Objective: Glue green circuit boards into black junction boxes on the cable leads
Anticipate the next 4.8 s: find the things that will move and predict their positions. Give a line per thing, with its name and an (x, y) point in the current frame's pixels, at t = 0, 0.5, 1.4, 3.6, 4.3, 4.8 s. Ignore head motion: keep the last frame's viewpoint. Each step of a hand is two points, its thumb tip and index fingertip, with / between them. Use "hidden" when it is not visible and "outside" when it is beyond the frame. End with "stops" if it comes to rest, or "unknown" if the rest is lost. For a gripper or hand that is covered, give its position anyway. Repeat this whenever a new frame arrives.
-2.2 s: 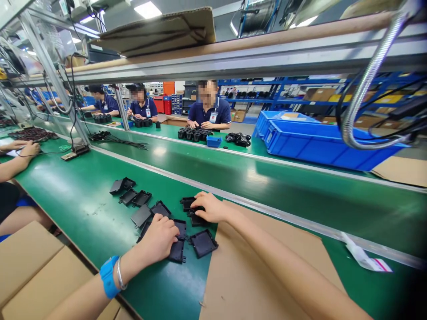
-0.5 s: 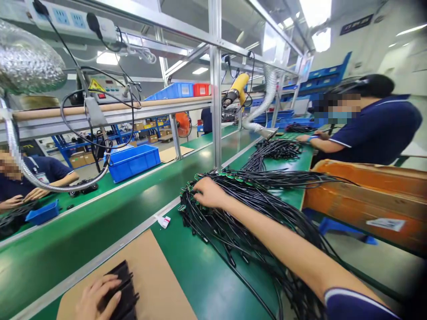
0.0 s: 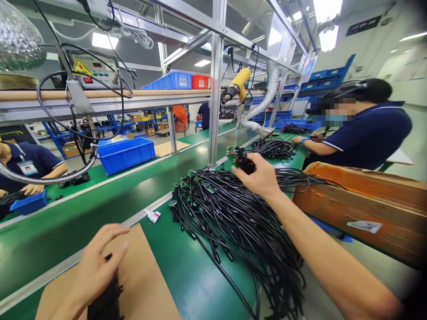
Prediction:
round green circuit board with cable leads: hidden hidden hidden (37, 247) (38, 272) (110, 289)
left hand: (128, 248)/(129, 235) (142, 277)/(146, 256) outside/(19, 265) outside/(52, 266) outside outside
right hand: (233, 167)/(238, 159) (186, 287)/(170, 226) (143, 223)/(140, 228) (58, 236)/(63, 270) (91, 268)/(100, 266) (170, 206)/(171, 206)

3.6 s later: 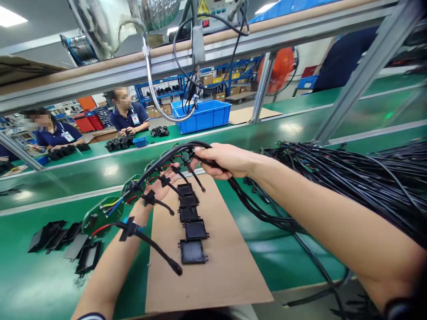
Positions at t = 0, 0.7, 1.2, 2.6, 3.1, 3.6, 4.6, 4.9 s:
round green circuit board with cable leads: (179, 153) (176, 168) (200, 200) (185, 188) stops
round green circuit board with cable leads: (166, 160) (165, 173) (197, 214) (188, 210) (187, 204) (187, 199) stops
round green circuit board with cable leads: (151, 172) (153, 179) (193, 230) (183, 217) (183, 217) (183, 217) (188, 212) (188, 213)
round green circuit board with cable leads: (132, 188) (137, 191) (193, 262) (181, 251) stops
round green circuit board with cable leads: (103, 216) (114, 199) (187, 279) (174, 270) stops
left hand: (158, 182)/(177, 170) (162, 209)/(167, 198) (167, 245)/(179, 227) (176, 213)/(177, 209) (175, 215)/(176, 217) (173, 202)/(174, 204) (174, 212)/(175, 215) (177, 254)/(177, 234)
right hand: (192, 149)/(194, 169) (200, 178)/(203, 180) (254, 166)/(258, 166) (189, 209)/(192, 205) (194, 214)/(196, 212) (196, 197)/(196, 197) (194, 208)/(197, 204) (180, 246)/(183, 236)

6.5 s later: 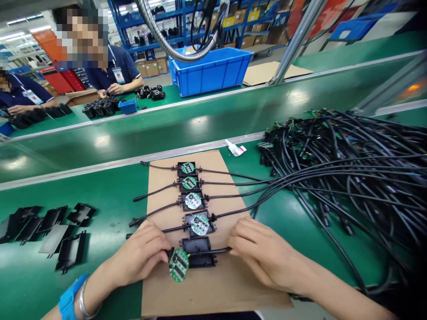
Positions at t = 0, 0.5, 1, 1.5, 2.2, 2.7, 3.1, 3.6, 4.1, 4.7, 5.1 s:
white glue tube: (235, 148) (235, 148) (235, 148) (235, 148) (229, 150) (190, 166) (191, 168) (197, 170) (198, 170) (197, 163) (196, 155)
round green circuit board with cable leads: (179, 265) (199, 258) (199, 257) (205, 256) (204, 249) stops
left hand: (166, 253)/(172, 252) (174, 257)/(177, 260) (177, 254)/(179, 256) (182, 255)/(184, 256) (190, 183)/(189, 183) (194, 164)/(192, 170) (198, 171)/(195, 174) (200, 171)/(202, 178) (198, 168)/(205, 180) (194, 162)/(206, 171) (191, 192)/(198, 188)
right hand: (238, 249)/(236, 256) (246, 240)/(250, 252) (249, 242)/(256, 255) (254, 243)/(255, 252) (225, 152)/(233, 151) (198, 177)/(197, 166) (199, 178)/(197, 170) (200, 175)/(206, 166) (198, 172)/(193, 172) (193, 165)/(195, 166) (192, 156)/(198, 158)

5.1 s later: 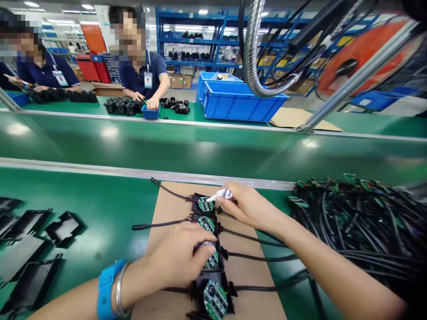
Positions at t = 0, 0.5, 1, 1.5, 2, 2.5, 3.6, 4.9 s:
white glue tube: (222, 195) (207, 195) (204, 195) (208, 203) (213, 203) (213, 198) (207, 226) (219, 256)
left hand: (211, 248)/(218, 243) (196, 230)/(202, 220) (196, 230)/(201, 219) (197, 230)/(201, 220) (197, 230)/(201, 219) (197, 230)/(201, 219) (193, 234)/(195, 230) (189, 258)/(190, 254)
right hand: (219, 196)/(223, 199) (208, 197)/(212, 196) (206, 196)/(210, 193) (211, 205)/(214, 202) (215, 205)/(220, 201) (214, 200)/(220, 198) (212, 223)/(216, 230) (220, 253)/(223, 254)

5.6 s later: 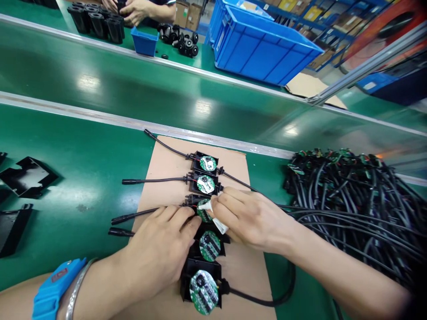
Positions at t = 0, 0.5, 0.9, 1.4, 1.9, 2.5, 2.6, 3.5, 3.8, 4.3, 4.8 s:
white glue tube: (216, 219) (228, 230) (227, 220) (244, 248) (220, 267) (236, 280) (239, 273) outside outside outside outside
black plastic junction box: (201, 282) (201, 282) (201, 282) (201, 282) (201, 282) (201, 282) (201, 282) (201, 282) (197, 272) (199, 274) (203, 275)
left hand: (187, 236)/(200, 220) (189, 236)/(202, 220) (189, 236)/(201, 220) (188, 251)/(200, 246) (187, 253)/(197, 248) (190, 251)/(198, 248) (190, 252)/(199, 247) (186, 278)/(185, 267) outside/(184, 282) (195, 306)/(183, 276) (195, 306)/(185, 276)
right hand: (221, 208)/(220, 217) (230, 222)/(232, 231) (233, 212)/(233, 223) (237, 237)/(237, 235) (225, 259)/(221, 259) (246, 275)/(239, 275) (245, 268)/(240, 270) (243, 303)/(240, 296) (217, 314)/(211, 301) outside/(213, 319) outside

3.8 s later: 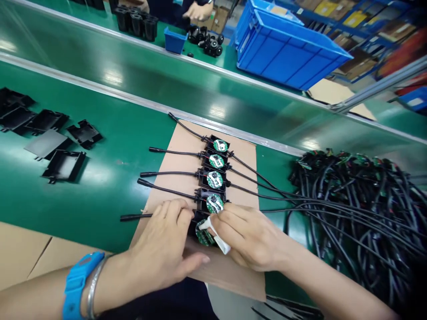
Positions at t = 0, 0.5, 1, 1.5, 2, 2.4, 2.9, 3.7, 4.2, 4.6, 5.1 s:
white glue tube: (217, 235) (211, 240) (224, 250) (217, 237) (240, 250) (291, 143) stops
round green circuit board with cable leads: (205, 233) (205, 233) (205, 233) (205, 233) (205, 233) (205, 233) (205, 233) (221, 236) (205, 223) stops
black plastic junction box: (202, 228) (202, 231) (205, 230) (205, 230) (207, 231) (204, 229) (204, 228) (213, 230) (205, 224) stops
left hand: (202, 253)/(195, 220) (201, 241)/(194, 219) (200, 241)/(195, 219) (199, 240)/(195, 219) (200, 242)/(196, 219) (198, 239)/(195, 218) (199, 238)/(194, 215) (196, 230)/(197, 228) (193, 216)/(192, 219) (185, 220)/(191, 217) (182, 218)/(190, 214)
right hand: (220, 231)/(215, 231) (216, 239)/(216, 241) (231, 251)/(229, 256) (227, 237)/(221, 239) (245, 248)/(233, 245) (285, 136)/(283, 143) unknown

